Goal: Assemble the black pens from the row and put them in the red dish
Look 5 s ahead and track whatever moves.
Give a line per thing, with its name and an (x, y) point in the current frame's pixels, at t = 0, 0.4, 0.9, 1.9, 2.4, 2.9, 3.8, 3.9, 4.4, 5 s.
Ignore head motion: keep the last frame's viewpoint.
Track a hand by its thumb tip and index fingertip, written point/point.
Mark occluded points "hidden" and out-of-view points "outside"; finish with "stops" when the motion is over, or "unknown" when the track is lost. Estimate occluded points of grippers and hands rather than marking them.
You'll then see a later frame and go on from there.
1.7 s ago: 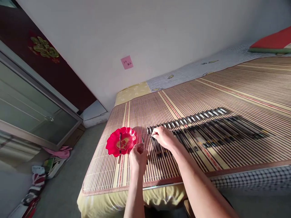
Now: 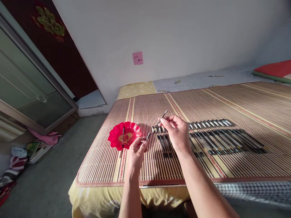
black pen barrel: (147, 139) (148, 139) (149, 139) (153, 146) (154, 147) (155, 147) (160, 146) (160, 145) (160, 144) (137, 137)
pen refill: (160, 122) (161, 120) (161, 120) (154, 132) hidden hidden hidden hidden hidden hidden
left hand: (148, 140)/(147, 140) (149, 140)/(148, 140) (150, 141)/(148, 140) (153, 142)/(154, 144) (155, 142)/(155, 143) (157, 143)/(154, 144) (162, 147)/(160, 152) (164, 147)/(157, 151) (162, 147)/(158, 150) (142, 140)/(137, 143)
right hand: (161, 119)/(161, 120) (162, 118)/(162, 119) (161, 118)/(162, 119) (152, 129)/(152, 131) (152, 128)/(153, 131) (152, 127)/(154, 132) (155, 126)/(157, 130) (154, 126)/(157, 130) (155, 125)/(157, 129) (157, 134)/(152, 132)

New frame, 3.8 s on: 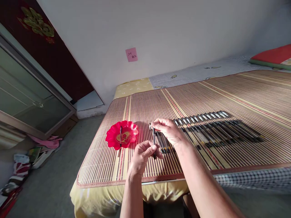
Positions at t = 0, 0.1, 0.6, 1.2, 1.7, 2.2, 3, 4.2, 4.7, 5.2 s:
black pen barrel: (154, 144) (154, 143) (154, 142) (133, 135) (137, 134) (145, 137) (147, 138) (123, 133) stops
black pen cap: hidden hidden hidden (150, 126) (144, 137) (159, 114) (150, 124) (124, 129) (125, 129) (127, 129)
left hand: (158, 144)/(157, 149) (160, 144)/(154, 148) (157, 144)/(154, 148) (137, 138)/(134, 142) (140, 139)/(138, 142) (147, 143)/(144, 144) (149, 143)/(149, 144) (123, 136)/(122, 137) (124, 136)/(120, 137) (125, 133)/(123, 132)
right hand: (150, 123)/(153, 128) (149, 124)/(152, 128) (150, 122)/(152, 127) (155, 131)/(150, 130) (143, 139)/(144, 141) (155, 116)/(157, 117) (146, 128)/(149, 127) (146, 125)/(148, 128) (151, 121)/(152, 125) (163, 113)/(161, 117)

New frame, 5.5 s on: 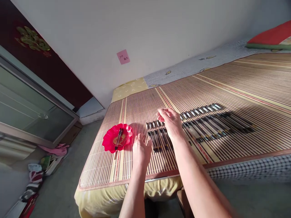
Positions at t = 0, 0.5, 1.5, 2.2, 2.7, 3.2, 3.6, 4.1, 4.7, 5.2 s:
black pen barrel: (154, 143) (151, 141) (139, 138) (136, 137) (138, 137) (138, 138) (138, 140) (141, 141) (141, 143) (143, 143)
pen refill: hidden hidden (143, 134) (148, 119) (149, 119) (139, 126) hidden hidden hidden hidden
left hand: (148, 139)/(146, 138) (150, 142)/(147, 135) (142, 142)/(139, 145) (140, 138)/(145, 137) (142, 139)/(145, 137) (141, 139)/(145, 141) (141, 139)/(146, 140) (143, 140)/(149, 140) (144, 140)/(149, 141) (146, 142)/(148, 143)
right hand: (159, 108)/(158, 111) (157, 109)/(156, 113) (138, 130)/(142, 132) (152, 108)/(152, 110) (151, 109)/(150, 111) (138, 124)/(137, 125) (140, 124)/(136, 126) (139, 124)/(141, 127) stops

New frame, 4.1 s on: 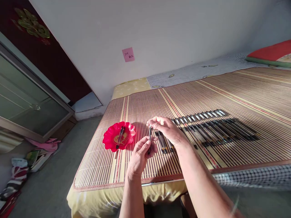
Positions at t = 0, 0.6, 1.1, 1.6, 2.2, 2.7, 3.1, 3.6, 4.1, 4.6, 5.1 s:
black pen barrel: (150, 140) (150, 143) (152, 143) (153, 143) (154, 141) (140, 137) (124, 138) (130, 137) (134, 136) (144, 135) (142, 136)
black pen cap: hidden hidden hidden hidden hidden (151, 126) (148, 133) (143, 137) (152, 123) (153, 115) (148, 121)
left hand: (151, 140)/(156, 140) (153, 140)/(156, 141) (155, 142)/(155, 143) (153, 142)/(162, 147) (155, 142)/(158, 145) (146, 137)/(145, 142) (137, 136)/(137, 140) (142, 139)/(139, 141) (143, 139)/(141, 141) (147, 141)/(145, 143) (145, 139)/(148, 141)
right hand: (148, 123)/(149, 126) (148, 125)/(149, 128) (149, 124)/(149, 128) (150, 124)/(148, 127) (151, 121)/(150, 126) (153, 124)/(147, 126) (152, 133)/(147, 137) (143, 140)/(141, 142) (151, 126)/(152, 128) (151, 119)/(152, 118) (146, 126)/(148, 126)

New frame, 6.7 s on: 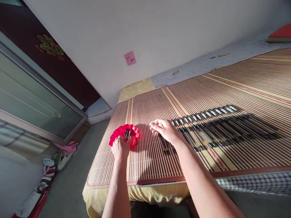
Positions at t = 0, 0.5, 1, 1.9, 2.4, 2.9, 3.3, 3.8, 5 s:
black pen: (126, 134) (126, 134) (121, 130) (122, 134) (122, 135) (122, 139) stops
black pen barrel: (163, 146) (163, 146) (163, 146) (163, 146) (163, 146) (163, 146) (163, 146) (153, 139) (151, 138)
left hand: (131, 139)/(125, 142) (129, 138)/(122, 139) (124, 136)/(122, 136) (121, 138)/(121, 137) (122, 137)/(122, 136) (139, 136)/(139, 134) (160, 141)/(156, 136) (154, 142)/(150, 137) (152, 142)/(152, 144)
right hand: (149, 125)/(151, 127) (151, 124)/(151, 126) (150, 124)/(151, 127) (150, 125)/(151, 128) (150, 125)/(152, 127) (179, 104)/(178, 108) (179, 105)/(177, 108) (170, 109)/(169, 113) (165, 133)/(163, 139)

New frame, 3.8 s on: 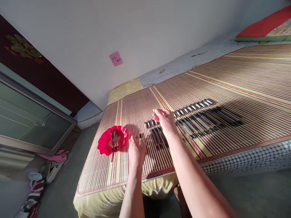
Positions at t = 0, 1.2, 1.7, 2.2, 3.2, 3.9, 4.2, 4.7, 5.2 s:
black pen barrel: (140, 139) (138, 137) (134, 138) (132, 138) (127, 138) (131, 137) (132, 137) (132, 137) (127, 139)
pen refill: hidden hidden hidden (149, 134) (143, 118) (145, 117) (146, 116) (144, 117) (135, 126)
left hand: (143, 141)/(140, 137) (141, 141)/(141, 143) (140, 138)/(140, 141) unknown
right hand: (153, 108)/(154, 111) (152, 131)/(151, 137) (154, 132)/(152, 138) (152, 134)/(150, 139) (146, 112)/(146, 112) (147, 110)/(148, 110) (148, 110)/(148, 109) (146, 111)/(145, 111) (136, 123)/(136, 125)

